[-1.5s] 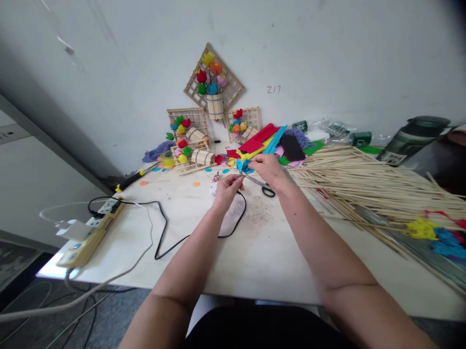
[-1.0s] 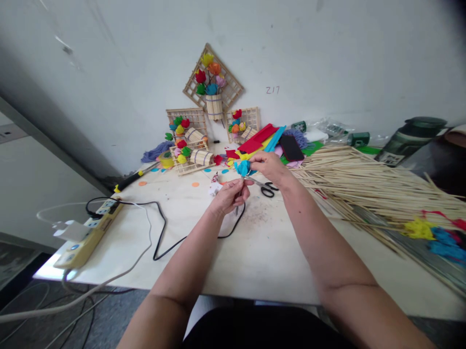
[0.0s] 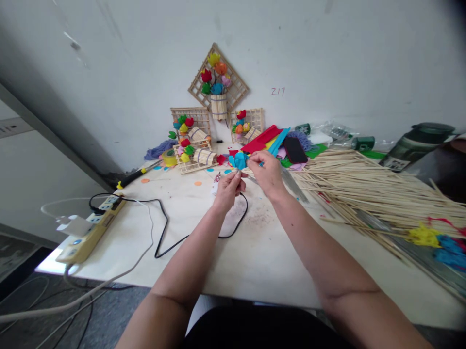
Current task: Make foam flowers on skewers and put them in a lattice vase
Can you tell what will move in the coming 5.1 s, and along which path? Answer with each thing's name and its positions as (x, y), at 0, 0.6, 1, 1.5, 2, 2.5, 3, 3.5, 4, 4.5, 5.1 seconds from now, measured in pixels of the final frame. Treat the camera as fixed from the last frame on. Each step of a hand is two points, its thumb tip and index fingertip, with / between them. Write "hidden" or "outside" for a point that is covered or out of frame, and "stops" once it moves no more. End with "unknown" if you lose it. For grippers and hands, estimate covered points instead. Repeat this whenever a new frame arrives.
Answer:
blue foam flower on a stem: (238, 161) (243, 167) stops
left hand: (241, 172)/(247, 177) (241, 178)/(246, 182) (244, 181)/(248, 185) (244, 182)/(247, 186) (242, 181)/(246, 185) (246, 183)/(249, 187) (247, 180)/(250, 185) (247, 178)/(250, 184) (245, 177)/(248, 183) (245, 177)/(248, 184) (248, 180)/(250, 186)
right hand: (250, 160)/(250, 163) (254, 161)/(245, 164) (253, 166)/(246, 168) (254, 166)/(250, 169) (255, 166)/(251, 172) (254, 168)/(253, 172) (255, 168)/(256, 171) (254, 169)/(254, 172) (250, 171)/(249, 171) (248, 170)/(250, 174) (248, 172)/(252, 177)

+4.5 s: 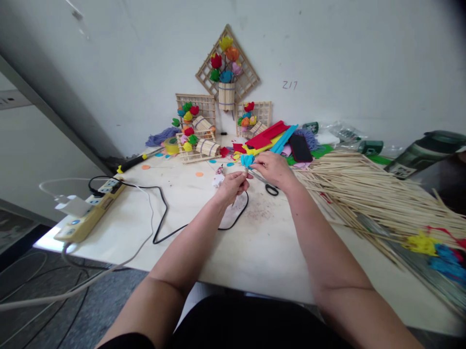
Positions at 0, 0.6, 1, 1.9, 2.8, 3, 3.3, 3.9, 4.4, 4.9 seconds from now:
blue foam flower on a stem: (247, 161) (249, 163) (247, 161) (252, 163) (232, 155) (231, 155) stops
short thin wooden stick: hidden hidden hidden (269, 150) (243, 163) (242, 164) (242, 165) (240, 164) (241, 164) (244, 163)
left hand: (249, 171)/(251, 178) (251, 174)/(253, 181) (250, 171)/(252, 178) (250, 172)/(253, 178) (245, 167)/(249, 169) (244, 168)/(249, 170) (245, 169)/(249, 172) stops
right hand: (252, 164)/(254, 169) (253, 166)/(255, 171) (251, 167)/(254, 171) (262, 152)/(269, 157) (247, 162)/(248, 167) (246, 163)/(248, 168) (246, 165)/(248, 171) (244, 165)/(245, 171) (246, 161)/(245, 166) (248, 158)/(246, 161)

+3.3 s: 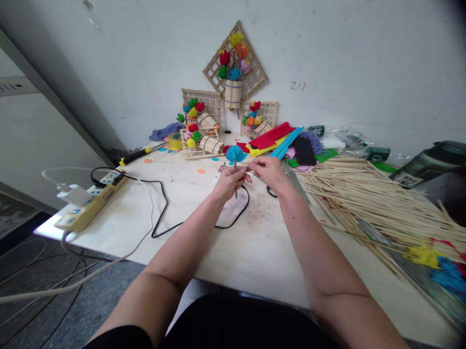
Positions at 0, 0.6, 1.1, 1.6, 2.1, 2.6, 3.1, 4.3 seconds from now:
blue foam flower on a stem: (234, 154) (231, 153) (230, 153) (232, 154) (232, 154) (234, 154) (241, 159) (253, 172)
short thin wooden stick: (245, 164) (243, 163) (244, 163) (248, 162) (243, 165) (246, 162) (274, 169) (266, 159)
left hand: (249, 168)/(252, 171) (248, 167)/(248, 171) (245, 166)/(249, 169) (248, 169)/(248, 172) (246, 167)/(246, 173) (249, 165)/(247, 174) (246, 167)/(250, 174) (244, 172)/(243, 177)
right hand: (249, 165)/(251, 171) (247, 164)/(248, 170) (249, 160)/(248, 165) (252, 157)/(250, 161) (246, 167)/(244, 167) (249, 160)/(249, 162) (271, 165)/(281, 175) (260, 164)/(262, 167)

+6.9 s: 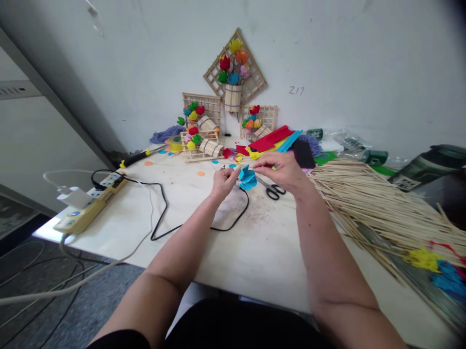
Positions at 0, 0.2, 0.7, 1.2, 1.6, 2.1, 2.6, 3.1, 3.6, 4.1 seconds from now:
blue foam flower on a stem: (247, 178) (246, 179) (245, 179) (244, 180) (243, 180) (241, 178) (240, 179) (242, 181) (248, 169) (253, 162)
short thin wooden stick: (262, 167) (261, 170) (260, 173) (259, 173) (258, 174) (257, 174) (257, 175) (253, 177) (258, 163) hidden
left hand: (240, 169)/(234, 182) (240, 170)/(232, 183) (240, 169)/(230, 182) (239, 170)/(229, 183) (239, 169)/(229, 182) (238, 168)/(227, 180) (239, 168)/(229, 182) (240, 174)/(230, 184) (239, 170)/(238, 177) (244, 171)/(245, 170)
right hand: (254, 169)/(253, 170) (253, 173)/(250, 175) (251, 175)/(247, 178) (250, 176)/(246, 178) (250, 178)/(245, 180) (250, 175)/(243, 179) (247, 177)/(243, 180) (245, 177)/(239, 180) (256, 166)/(250, 169) (258, 160)/(256, 163)

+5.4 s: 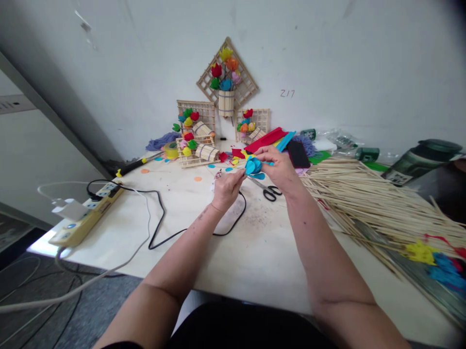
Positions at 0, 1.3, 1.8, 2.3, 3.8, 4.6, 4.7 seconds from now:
right hand: (256, 163)/(251, 164) (261, 166)/(253, 167) (261, 170)/(260, 177) (256, 165)/(255, 171) (259, 168)/(262, 177) (263, 170)/(266, 175) (263, 170)/(266, 175)

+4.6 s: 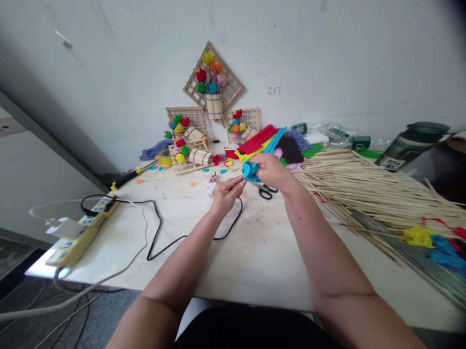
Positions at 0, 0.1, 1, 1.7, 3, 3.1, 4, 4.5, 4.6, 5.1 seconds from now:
blue foam flower on a stem: (250, 172) (251, 171) (247, 172) (241, 170) (235, 169) (235, 169) (243, 172) (242, 180) stops
short thin wooden stick: hidden hidden (253, 162) (249, 161) (248, 162) (248, 162) (255, 164) (255, 171) stops
left hand: (244, 184)/(247, 182) (245, 183)/(247, 183) (244, 184)/(244, 184) (239, 181)/(239, 179) (235, 179)/(233, 177) (235, 179)/(233, 177) (241, 184)/(239, 185) (244, 186)/(241, 188) stops
right hand: (253, 170)/(256, 175) (253, 170)/(256, 175) (254, 160)/(247, 159) (248, 162)/(245, 165) (243, 166)/(240, 168) (243, 166)/(241, 168) (248, 168)/(246, 171) (249, 175)/(244, 179) (248, 175)/(244, 179) (248, 176)/(249, 182)

